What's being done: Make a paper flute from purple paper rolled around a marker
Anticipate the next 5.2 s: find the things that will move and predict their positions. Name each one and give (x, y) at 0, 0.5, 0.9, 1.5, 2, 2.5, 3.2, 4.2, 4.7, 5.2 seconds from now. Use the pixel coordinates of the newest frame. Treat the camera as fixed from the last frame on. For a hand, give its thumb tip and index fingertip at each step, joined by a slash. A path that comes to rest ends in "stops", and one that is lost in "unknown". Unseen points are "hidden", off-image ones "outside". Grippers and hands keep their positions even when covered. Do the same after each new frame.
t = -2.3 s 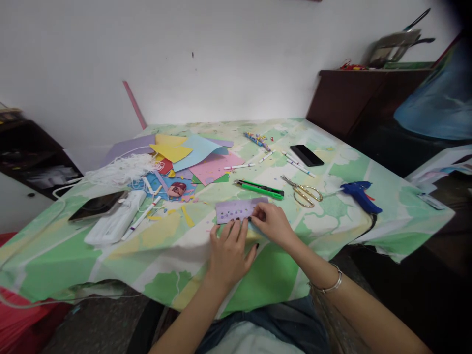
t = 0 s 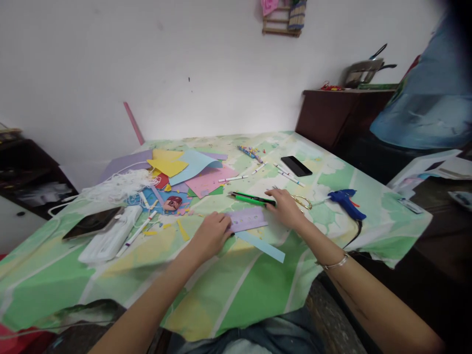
purple paper with dark dots: (244, 219) (235, 214) (246, 213) (246, 216) (246, 216) (246, 216) (246, 214) stops
green utility knife: (253, 199) (276, 198) (306, 263) (271, 270) (270, 277) (291, 282) (290, 288) (285, 286) (283, 286) (286, 283)
left hand: (230, 230)/(229, 229) (239, 228)/(236, 230) (252, 221)/(250, 222) (276, 269)/(278, 264) (276, 277)/(274, 287) (266, 269)/(274, 265) (243, 230)/(254, 226) (249, 236)/(255, 234) (249, 236)/(254, 224) (249, 236)/(255, 224)
right hand: (269, 205)/(266, 197) (290, 209)/(283, 204) (322, 272)/(308, 259) (276, 293)/(262, 273) (279, 279)/(268, 309) (300, 292)/(280, 279) (308, 322)/(293, 288) (299, 324)/(286, 285) (297, 325)/(284, 285) (299, 314)/(286, 280)

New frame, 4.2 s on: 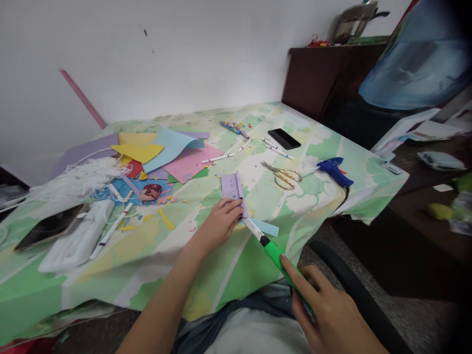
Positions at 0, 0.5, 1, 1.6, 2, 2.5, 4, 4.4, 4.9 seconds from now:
purple paper with dark dots: (233, 195) (233, 195) (232, 192) (233, 192) (232, 192) (235, 200) (245, 203) stops
green utility knife: (280, 260) (278, 260) (280, 256) (279, 250) (279, 242) (280, 241) (276, 239) (275, 240) (273, 236)
left hand: (240, 216)/(246, 213) (240, 216)/(245, 202) (241, 216)/(245, 203) (240, 216)/(243, 201) (240, 216)/(242, 202) (240, 179)/(225, 173) (244, 190)/(247, 175) stops
right hand: (295, 292)/(280, 258) (293, 292)/(279, 258) (294, 283)/(281, 253) (292, 275)/(280, 247) (290, 266)/(279, 239) (296, 266)/(281, 237) (292, 268)/(278, 241) (290, 267)/(277, 243) (288, 264)/(275, 240)

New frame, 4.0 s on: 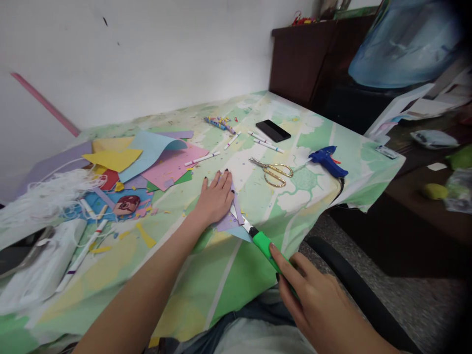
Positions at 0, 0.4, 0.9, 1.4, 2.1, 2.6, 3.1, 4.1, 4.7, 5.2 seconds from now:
green utility knife: (266, 247) (265, 249) (263, 244) (261, 239) (258, 231) (257, 228) (250, 220) (252, 216) (251, 210) (248, 203)
right hand: (285, 279)/(269, 249) (283, 279)/(267, 251) (281, 274)/(266, 247) (276, 266)/(262, 241) (275, 261)/(261, 229) (273, 255)/(260, 228) (262, 244)/(255, 215) (267, 236)/(260, 214) (262, 226)/(257, 206) (257, 217)/(253, 200)

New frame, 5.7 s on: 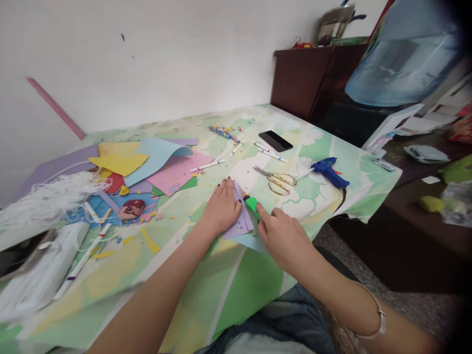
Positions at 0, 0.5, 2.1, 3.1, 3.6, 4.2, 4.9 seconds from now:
purple paper with dark dots: (243, 213) (236, 211) (192, 159) (206, 161) (207, 164) (211, 171) (210, 171)
green utility knife: (255, 208) (277, 195) hidden (290, 173) stops
left hand: (238, 200)/(233, 180) (229, 196)/(231, 179) (175, 164)/(181, 167) (200, 178)/(199, 171) (200, 171)/(193, 173) (199, 176)/(202, 172) (203, 178)/(206, 174)
right hand: (263, 223)/(259, 205) (285, 204)/(282, 185) unknown

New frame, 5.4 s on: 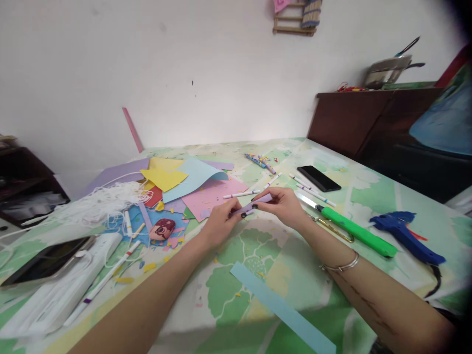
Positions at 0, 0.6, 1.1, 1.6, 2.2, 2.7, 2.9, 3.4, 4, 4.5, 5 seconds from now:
purple paper with dark dots: (251, 205) (252, 204) (252, 204) (249, 209) (249, 206) (254, 209) (256, 209) (258, 214) (256, 198) (255, 201) (258, 210)
left hand: (243, 213)/(242, 217) (249, 217)/(244, 215) (250, 214)/(247, 210) (247, 215)/(241, 219) (244, 207)/(235, 218) (247, 210)/(242, 217) (249, 211)/(245, 218) (255, 217)/(254, 227) (253, 211)/(254, 219) (256, 209)/(256, 214) (261, 213)/(261, 220)
right hand: (255, 205)/(255, 202) (255, 203)/(257, 199) (256, 199)/(257, 199) (255, 207)/(254, 204) (258, 197)/(260, 200) (260, 196)/(264, 202) (262, 196)/(267, 203) (262, 195)/(268, 206) (260, 195)/(256, 194) (260, 193)/(257, 193) (265, 193)/(264, 190)

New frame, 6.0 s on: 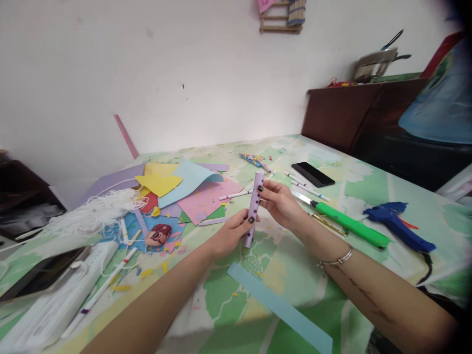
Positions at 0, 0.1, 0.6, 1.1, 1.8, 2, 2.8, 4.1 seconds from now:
purple paper with dark dots: (253, 209) (253, 209) (251, 210) (250, 209) (247, 211) (247, 212) (240, 203) (241, 211)
left hand: (257, 217)/(258, 222) (256, 217)/(258, 224) (261, 225)/(255, 236) (254, 215)/(253, 232) (244, 206)/(248, 227) (244, 207)/(251, 224) (237, 211)/(241, 201) (230, 216)/(235, 210)
right hand: (258, 189)/(259, 187) (258, 190)/(258, 187) (256, 193)/(257, 190) (255, 194)/(258, 177) (255, 192)/(264, 184) (255, 191)/(265, 185) (256, 202)/(256, 197) (257, 206)/(252, 201)

